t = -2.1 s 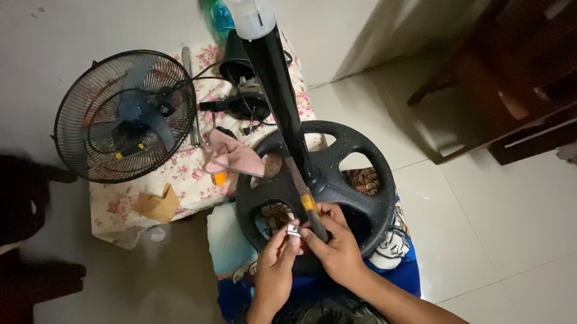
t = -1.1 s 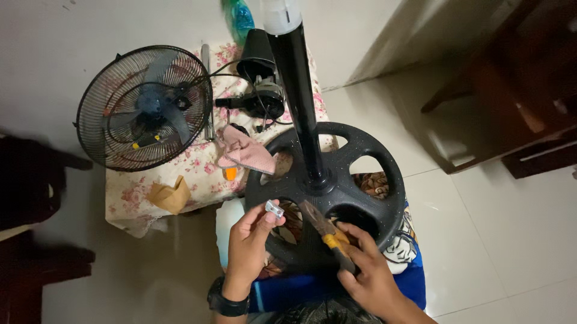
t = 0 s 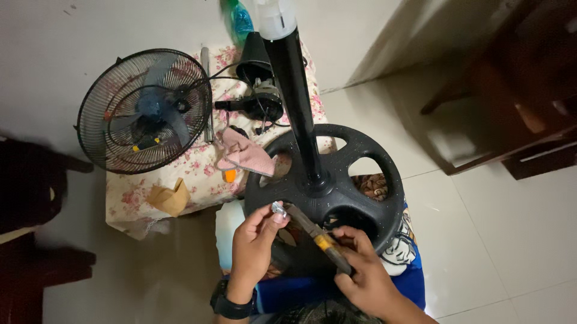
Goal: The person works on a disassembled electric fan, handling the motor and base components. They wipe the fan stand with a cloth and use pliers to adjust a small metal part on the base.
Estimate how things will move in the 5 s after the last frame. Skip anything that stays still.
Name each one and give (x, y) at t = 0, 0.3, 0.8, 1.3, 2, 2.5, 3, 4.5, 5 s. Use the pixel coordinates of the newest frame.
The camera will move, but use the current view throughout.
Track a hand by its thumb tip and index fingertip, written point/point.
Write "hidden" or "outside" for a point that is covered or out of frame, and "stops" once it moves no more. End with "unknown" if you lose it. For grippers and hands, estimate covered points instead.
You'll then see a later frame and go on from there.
small silver metal bracket: (279, 210) (279, 207) (278, 206) (277, 207) (282, 207) (274, 204) (275, 207) (285, 206) (290, 204)
left hand: (279, 217)/(281, 206) (280, 216)/(281, 205) (281, 212)/(279, 205) (277, 210)/(277, 201) (280, 206)/(288, 199) (264, 207)/(278, 198) (268, 209)/(280, 199) (283, 211)/(285, 200) (285, 205)/(289, 198)
right hand: (341, 276)/(327, 248) (339, 273)/(332, 238) (335, 270)/(331, 239) (329, 275)/(326, 247) (330, 274)/(324, 251) (336, 278)/(323, 260) (343, 267)/(333, 233) (335, 275)/(329, 240) (337, 267)/(327, 238)

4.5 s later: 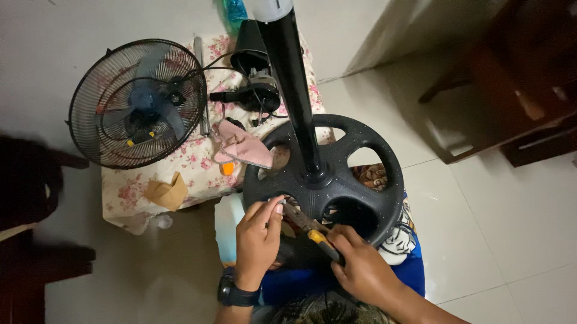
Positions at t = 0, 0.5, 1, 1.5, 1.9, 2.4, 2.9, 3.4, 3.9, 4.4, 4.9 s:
small silver metal bracket: (282, 202) (288, 201) (287, 201) (286, 201) (276, 205) (265, 202) (262, 202) (263, 198) (258, 206) (257, 209) (252, 207)
left hand: (280, 208)/(282, 196) (283, 201)/(287, 194) (281, 199)/(286, 198) (280, 196)/(288, 199) (266, 201)/(284, 198) (256, 202)/(272, 191) (254, 207)/(263, 190) (260, 208)/(258, 190) (261, 213)/(253, 195) (257, 215)/(249, 197) (251, 214)/(242, 194)
right hand: (335, 270)/(328, 236) (336, 262)/(326, 233) (331, 267)/(323, 239) (332, 263)/(324, 240) (333, 269)/(324, 239) (342, 265)/(334, 245) (339, 266)/(328, 248) (339, 269)/(329, 251) (337, 267)/(329, 251) (338, 267)/(329, 250) (332, 260)/(321, 245)

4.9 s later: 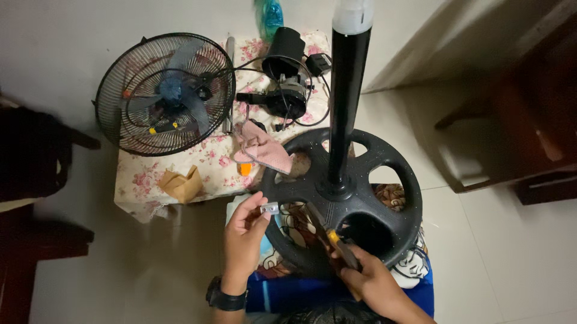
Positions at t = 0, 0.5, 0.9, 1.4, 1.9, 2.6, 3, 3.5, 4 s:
yellow and black handled pliers: (331, 238) (318, 221) (315, 224) (312, 217) (291, 198) (263, 154) (248, 148) (234, 136) (234, 130)
small silver metal bracket: (270, 209) (274, 212) (270, 208) (259, 206) (232, 171) (222, 154) (226, 156) (229, 155) (231, 156)
left hand: (268, 215)/(261, 194) (270, 217)/(266, 194) (263, 206)/(262, 190) (253, 201)/(253, 186) (227, 173)/(224, 164) (221, 163)/(215, 153) (222, 159)/(222, 151) stops
right hand: (344, 273)/(333, 256) (329, 254)/(322, 239) (324, 256)/(314, 241) (321, 244)/(311, 234) (296, 223)/(291, 209) (272, 182)/(274, 158) (263, 162)/(265, 153) (232, 129)/(230, 125) (227, 134)/(230, 114)

